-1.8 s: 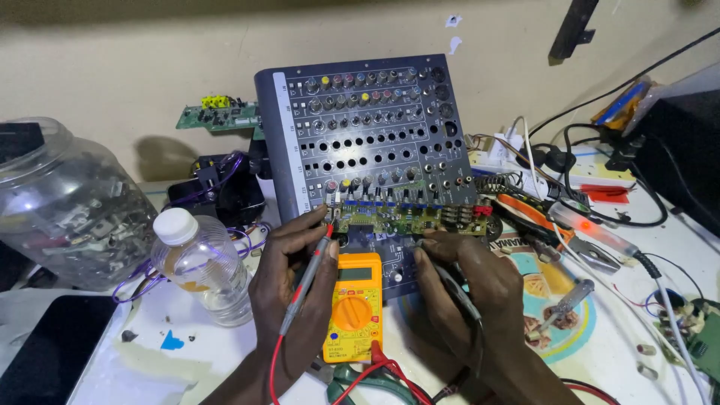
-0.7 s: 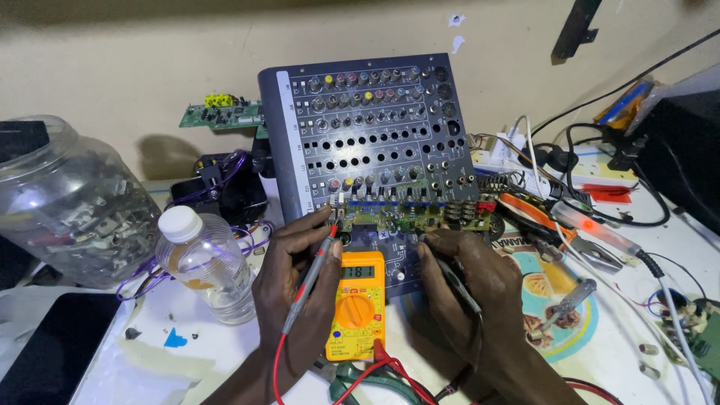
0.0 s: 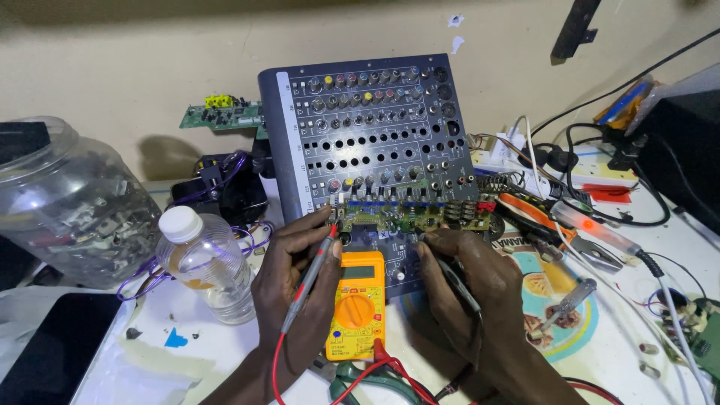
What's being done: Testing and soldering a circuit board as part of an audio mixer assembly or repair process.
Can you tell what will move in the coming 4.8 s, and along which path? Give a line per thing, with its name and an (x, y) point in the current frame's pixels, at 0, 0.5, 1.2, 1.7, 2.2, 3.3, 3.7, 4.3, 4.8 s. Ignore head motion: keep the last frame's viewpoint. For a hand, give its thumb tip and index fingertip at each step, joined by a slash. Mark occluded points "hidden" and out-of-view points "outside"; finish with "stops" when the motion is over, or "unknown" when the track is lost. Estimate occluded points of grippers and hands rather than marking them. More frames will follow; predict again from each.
black and grey test probe: (454, 281) (454, 282) (464, 277) (459, 280) (455, 280) (458, 282) (459, 283) (484, 278) (519, 267)
right hand: (422, 250)/(428, 245) (420, 251)/(425, 248) (426, 254)/(430, 242) (425, 253)/(431, 244) (421, 250)/(429, 246) (425, 254)/(430, 250) (424, 254)/(429, 249) (447, 250)/(455, 238) (492, 238)/(496, 219)

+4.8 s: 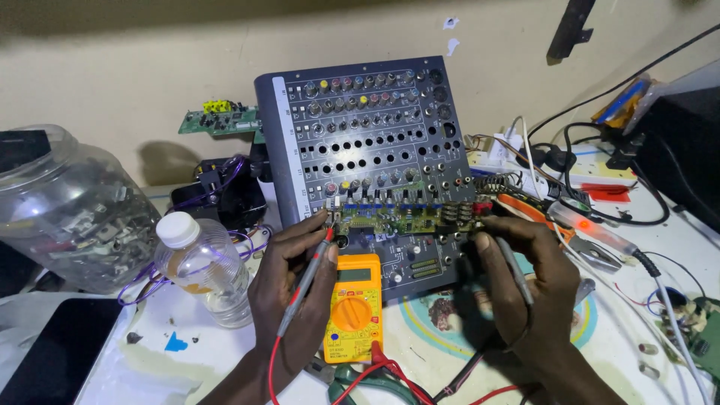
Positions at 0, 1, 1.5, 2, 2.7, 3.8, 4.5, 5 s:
black and grey test probe: (513, 268) (404, 293) (396, 271) (398, 271) stops
right hand: (486, 239)/(490, 221) (374, 257)/(379, 261) (359, 248)/(361, 244) (360, 246)/(362, 246) (360, 249)/(365, 249) stops

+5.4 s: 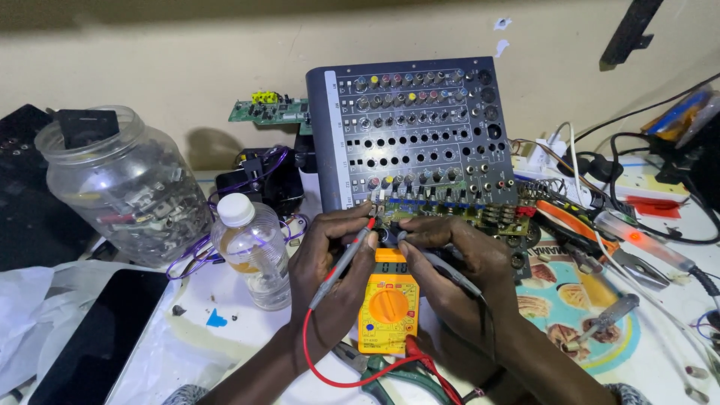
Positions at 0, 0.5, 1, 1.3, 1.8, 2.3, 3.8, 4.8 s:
black and grey test probe: (448, 268) (448, 268) (447, 267) (447, 267) (448, 268) (447, 267) (447, 274) (407, 278)
right hand: (406, 243)/(408, 245) (408, 246)/(411, 245) (406, 245)/(408, 246) (406, 244)/(410, 244) (408, 247)/(412, 246) (407, 248)/(411, 247) (403, 248)/(414, 243) (381, 254)/(391, 239)

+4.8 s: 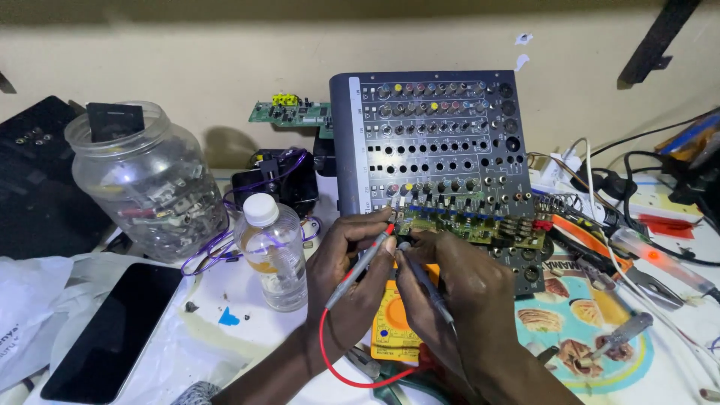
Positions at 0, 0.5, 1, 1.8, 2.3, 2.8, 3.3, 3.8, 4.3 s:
long green circuit board: (469, 226) (469, 226) (463, 225) (457, 219) (465, 219) (466, 227) (475, 242) (464, 246) (444, 222)
red and grey test probe: (360, 266) (359, 267) (364, 265) hidden hidden (432, 327) (356, 290) (333, 288) (319, 274)
black and grey test probe: (429, 286) (447, 286) (613, 244) (570, 248) (570, 251) (571, 259) (591, 262) (577, 266) (568, 272)
yellow digital multimeter: (403, 313) (403, 313) (403, 313) (423, 306) (415, 311) (450, 331) (444, 337) stops
left hand: (388, 242)/(384, 228) (389, 243)/(385, 227) (393, 240)/(389, 223) (475, 350)/(455, 349) (439, 343)/(422, 358) (453, 383)/outside (405, 242)/(402, 221) (394, 240)/(376, 198) (376, 228)/(363, 205)
right hand: (403, 261)/(414, 246) (415, 258)/(423, 245) (558, 244)/(575, 201) (531, 238)/(545, 208) (529, 242)/(546, 208) (528, 253)/(552, 212) (559, 266)/(577, 244) (544, 279)/(559, 236) (522, 260)/(543, 226)

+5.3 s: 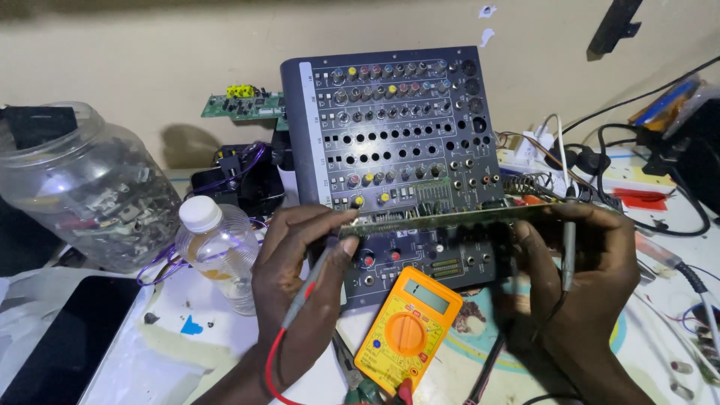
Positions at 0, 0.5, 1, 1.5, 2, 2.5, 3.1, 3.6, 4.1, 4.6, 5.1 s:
long green circuit board: (444, 219) (448, 241) (437, 249) (425, 249) (422, 245) (421, 245) (422, 248) (423, 247) (423, 247) (428, 242) (428, 242)
red and grey test probe: (307, 286) (325, 327) (322, 317) (313, 294) stops
black and grey test probe: (569, 245) (564, 240) (541, 246) (531, 254) (536, 253) (537, 254) (536, 255) (536, 253) stops
left hand: (351, 237)/(353, 214) (367, 280)/(371, 266) (364, 280)/(358, 264) (336, 252)/(344, 235) (335, 252)/(344, 231) (334, 251)/(341, 230) (333, 251)/(342, 236) (332, 254)/(336, 231) (330, 256)/(341, 227) (334, 266)/(341, 219) (349, 257)/(344, 218)
right hand: (525, 225)/(567, 214) (514, 240)/(558, 205) (503, 267)/(526, 213) (499, 267)/(520, 225) (496, 258)/(524, 220) (497, 261)/(528, 219) (496, 258)/(526, 221) (495, 258)/(526, 220) (497, 259)/(533, 221) stops

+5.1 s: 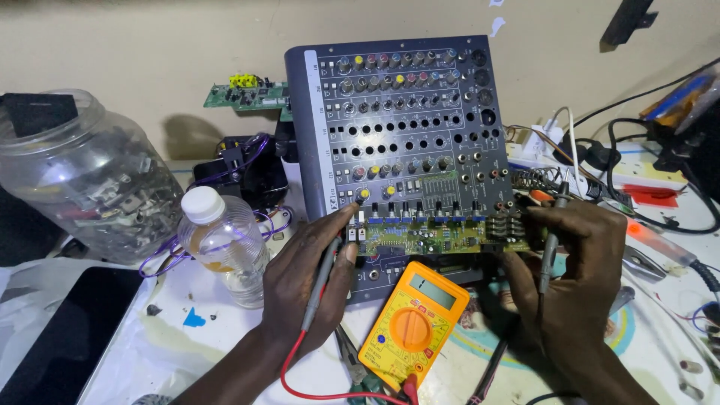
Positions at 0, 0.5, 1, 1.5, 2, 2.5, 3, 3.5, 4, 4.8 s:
long green circuit board: (434, 235) (434, 235) (434, 237) (434, 234) (435, 234) (439, 235) (440, 229) (437, 230) (440, 225) (426, 205)
red and grey test probe: (321, 283) (322, 285) (323, 282) (323, 284) (325, 285) (327, 286) (325, 287) (321, 287) (314, 286) (304, 272)
black and grey test probe: (550, 247) (550, 248) (549, 248) (547, 250) (547, 251) (550, 250) (556, 247) (555, 249) (549, 231) (476, 262)
left hand: (353, 249)/(349, 209) (351, 251)/(349, 210) (346, 249)/(350, 211) (371, 250)/(355, 208) (368, 249)/(356, 209) (371, 251)/(359, 212) (359, 252)/(355, 210) (366, 246)/(353, 209) (366, 235)/(350, 228) (354, 213)/(342, 215)
right hand: (506, 252)/(542, 213) (509, 251)/(542, 214) (501, 249)/(539, 213) (502, 250)/(538, 214) (502, 248)/(541, 214) (506, 246)/(548, 211) (518, 242)/(548, 207) (513, 243)/(545, 211) (499, 237)/(554, 196) (459, 267)/(455, 228)

